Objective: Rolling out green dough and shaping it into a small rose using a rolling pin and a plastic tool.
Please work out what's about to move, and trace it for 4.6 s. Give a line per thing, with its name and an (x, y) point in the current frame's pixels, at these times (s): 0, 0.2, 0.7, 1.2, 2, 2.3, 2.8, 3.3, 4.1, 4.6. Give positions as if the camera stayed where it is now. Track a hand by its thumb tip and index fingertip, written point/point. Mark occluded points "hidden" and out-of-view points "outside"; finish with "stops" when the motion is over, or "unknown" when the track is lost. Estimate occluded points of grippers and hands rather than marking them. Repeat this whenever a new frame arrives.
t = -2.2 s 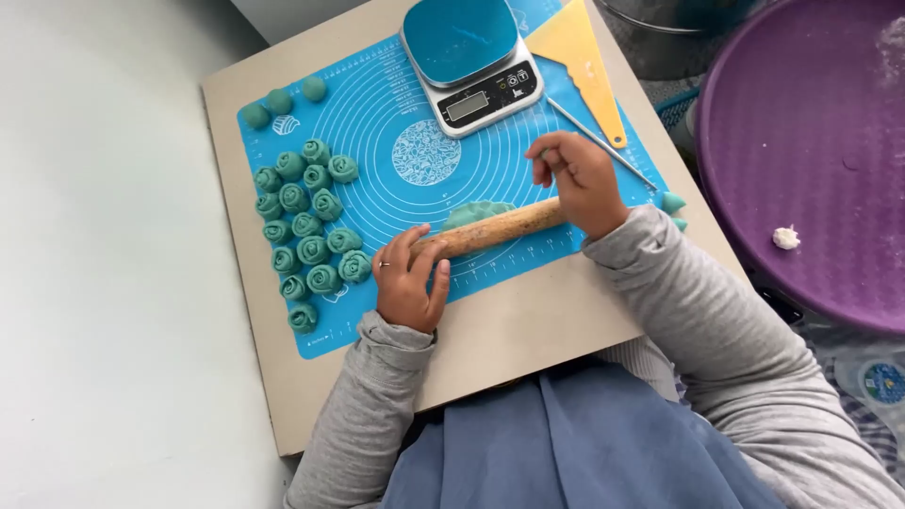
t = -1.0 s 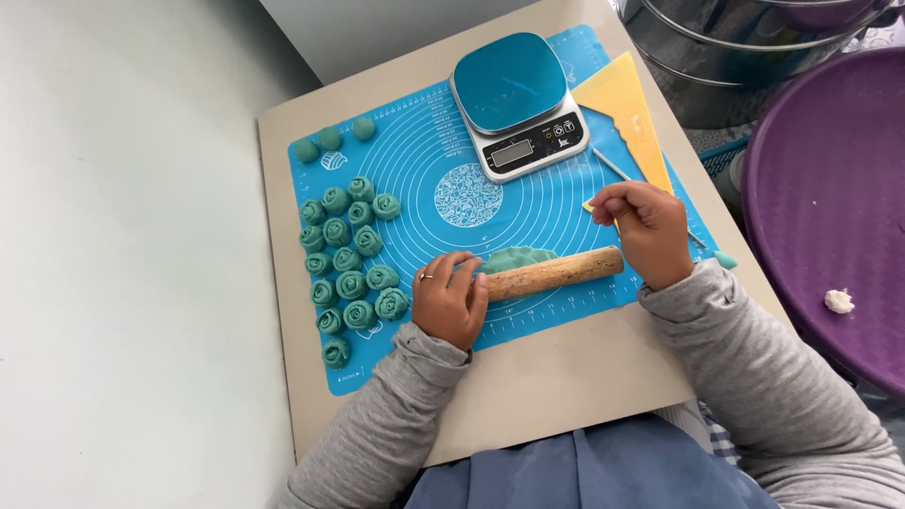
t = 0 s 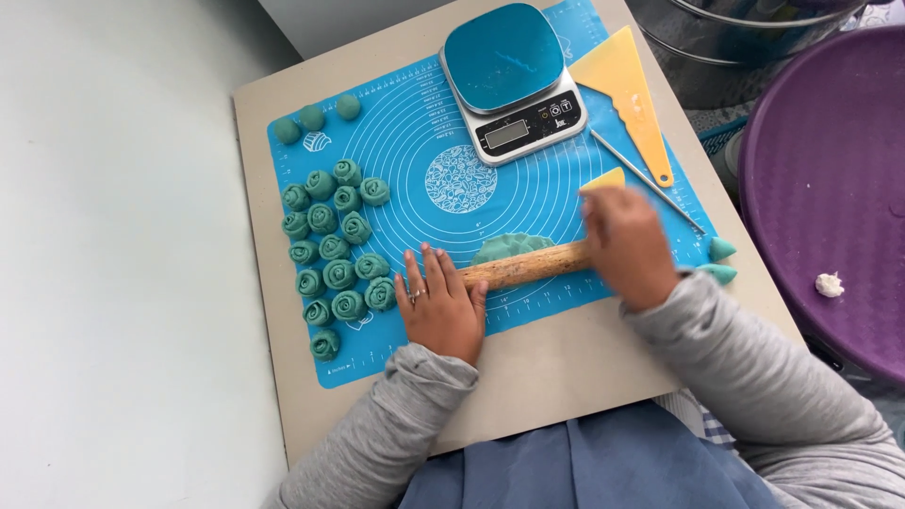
wooden rolling pin: (515, 269) (509, 271) (511, 252) (513, 283) (512, 289) (495, 237) (509, 284) (499, 246) (493, 232) (513, 285)
small yellow plastic scraper: (617, 195) (632, 224) stops
left hand: (484, 280)/(443, 253) (492, 281)/(438, 252) (477, 254)/(440, 227) (499, 313)/(441, 272) (500, 323)/(444, 282) (462, 210)/(422, 190) (485, 306)/(445, 269) (466, 225)/(424, 202) (454, 201)/(416, 178) (485, 312)/(446, 272)
right hand: (583, 207)/(579, 198) (530, 243)/(543, 215) (526, 218)/(538, 176) (535, 270)/(544, 222) (539, 277)/(555, 231) (510, 181)/(532, 132) (536, 264)/(553, 215) (517, 200)/(538, 154) (501, 178)/(522, 131) (532, 279)/(543, 235)

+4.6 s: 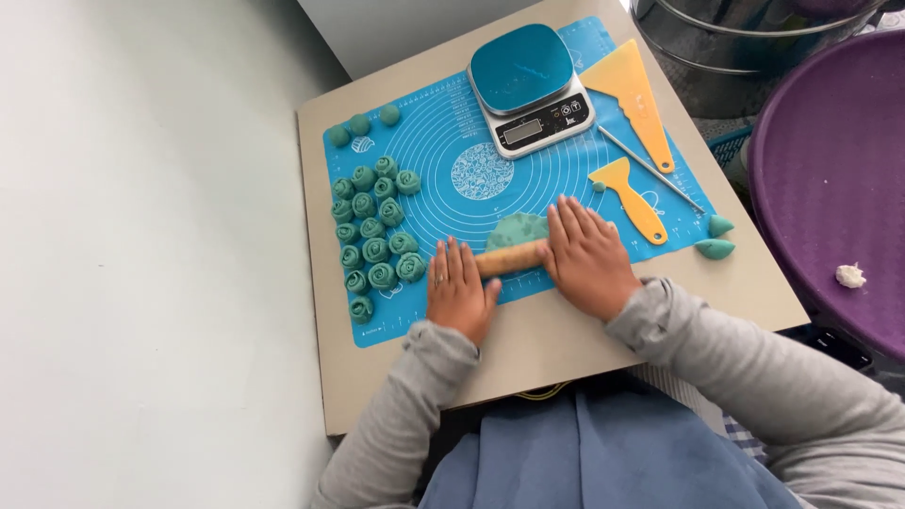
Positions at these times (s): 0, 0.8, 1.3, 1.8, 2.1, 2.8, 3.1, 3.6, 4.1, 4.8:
wooden rolling pin: (523, 254) (507, 211) (523, 254) (516, 245) (489, 192) (493, 184) stops
left hand: (500, 282)/(466, 247) (471, 180)/(435, 149) (494, 281)/(461, 246) (483, 298)/(444, 259) (496, 312)/(480, 272) (500, 279)/(494, 262) (513, 239)/(519, 229) (498, 239)/(507, 233) (509, 242)/(513, 234) (509, 231)/(521, 239)
right hand: (539, 247)/(550, 211) (513, 159)/(529, 116) (536, 252)/(547, 210) (555, 238)/(544, 226) (535, 184)/(527, 171) (579, 195)/(576, 179) (589, 186)/(585, 181) (525, 211)/(524, 213) (513, 231)/(512, 222) (515, 214)/(522, 222)

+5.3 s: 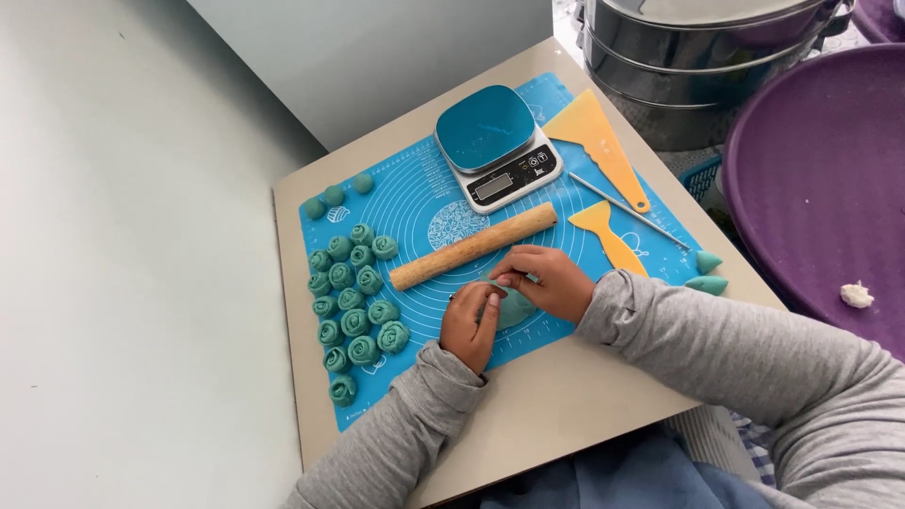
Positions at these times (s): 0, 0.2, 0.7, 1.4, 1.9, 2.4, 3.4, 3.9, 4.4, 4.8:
right hand: (497, 274)/(492, 277) (500, 273)/(496, 278) (497, 283)/(494, 283) (498, 287)/(503, 300) (501, 279)/(506, 297) (508, 277)/(490, 286) (505, 279)/(498, 290) (502, 281)/(490, 282) (502, 291)/(499, 287) (511, 267)/(498, 270)

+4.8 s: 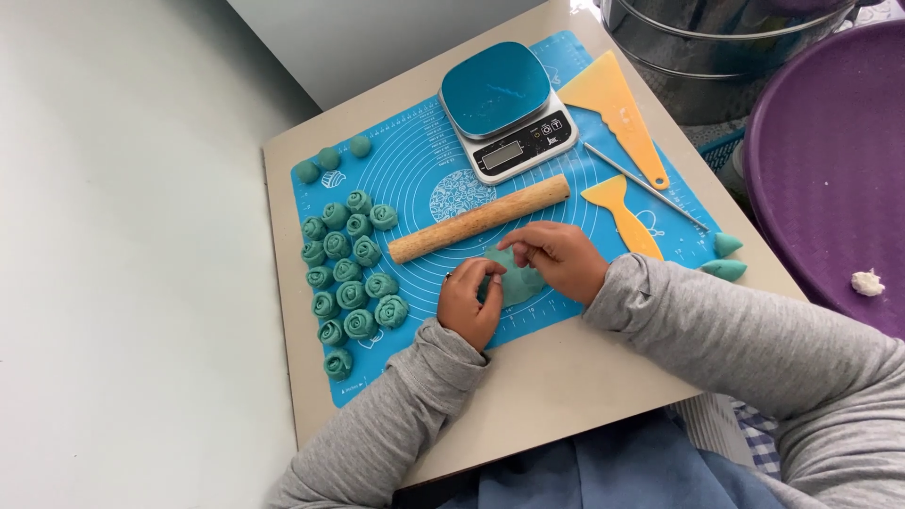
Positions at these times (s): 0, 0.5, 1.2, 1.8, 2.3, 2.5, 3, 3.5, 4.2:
right hand: (518, 243)/(505, 246) (517, 251)/(501, 253) (525, 248)/(511, 259) (506, 253)/(511, 268) (508, 263)/(495, 270) (503, 270)/(502, 268) (511, 244)/(506, 259) (508, 250)/(497, 246) (504, 252)/(506, 265)

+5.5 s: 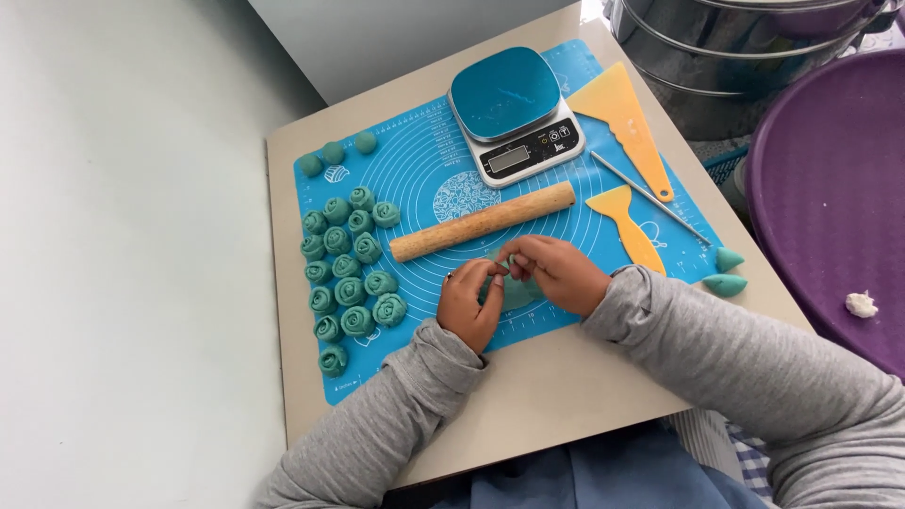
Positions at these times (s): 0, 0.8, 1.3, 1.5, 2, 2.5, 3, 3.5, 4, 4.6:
left hand: (497, 274)/(508, 273) (499, 277)/(509, 277) (498, 278)/(509, 276) (499, 280)/(511, 277) (518, 287)/(509, 265) (500, 272)/(499, 265) (491, 275)/(486, 295) (509, 283)/(497, 310) (503, 278)/(507, 269) (508, 280)/(511, 256)
right hand: (526, 255)/(504, 263) (518, 256)/(507, 268) (521, 259)/(503, 253) (519, 267)/(505, 262) (507, 281)/(511, 272) (509, 267)/(507, 275) (507, 268)/(504, 266) (509, 301)/(498, 286) (517, 280)/(515, 280) (518, 271)/(517, 279)

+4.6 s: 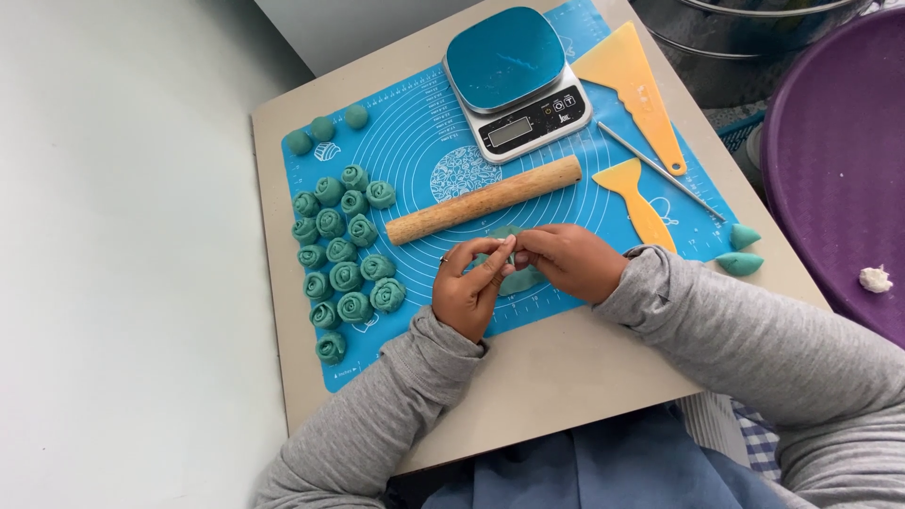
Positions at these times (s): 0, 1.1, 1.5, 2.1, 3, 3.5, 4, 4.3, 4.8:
left hand: (510, 263)/(514, 237) (497, 253)/(502, 257) (504, 256)/(516, 251) (512, 271)/(512, 267) (493, 256)/(513, 256) (501, 256)/(512, 255) (502, 266)/(521, 279) (484, 255)/(505, 264) (499, 261)/(508, 244)
right hand: (520, 253)/(520, 261) (512, 266)/(510, 261) (512, 260)/(506, 249) (510, 270)/(508, 265) (508, 252)/(506, 260) (509, 248)/(508, 256) (508, 254)/(508, 261) (508, 254)/(509, 260) (512, 248)/(513, 255)

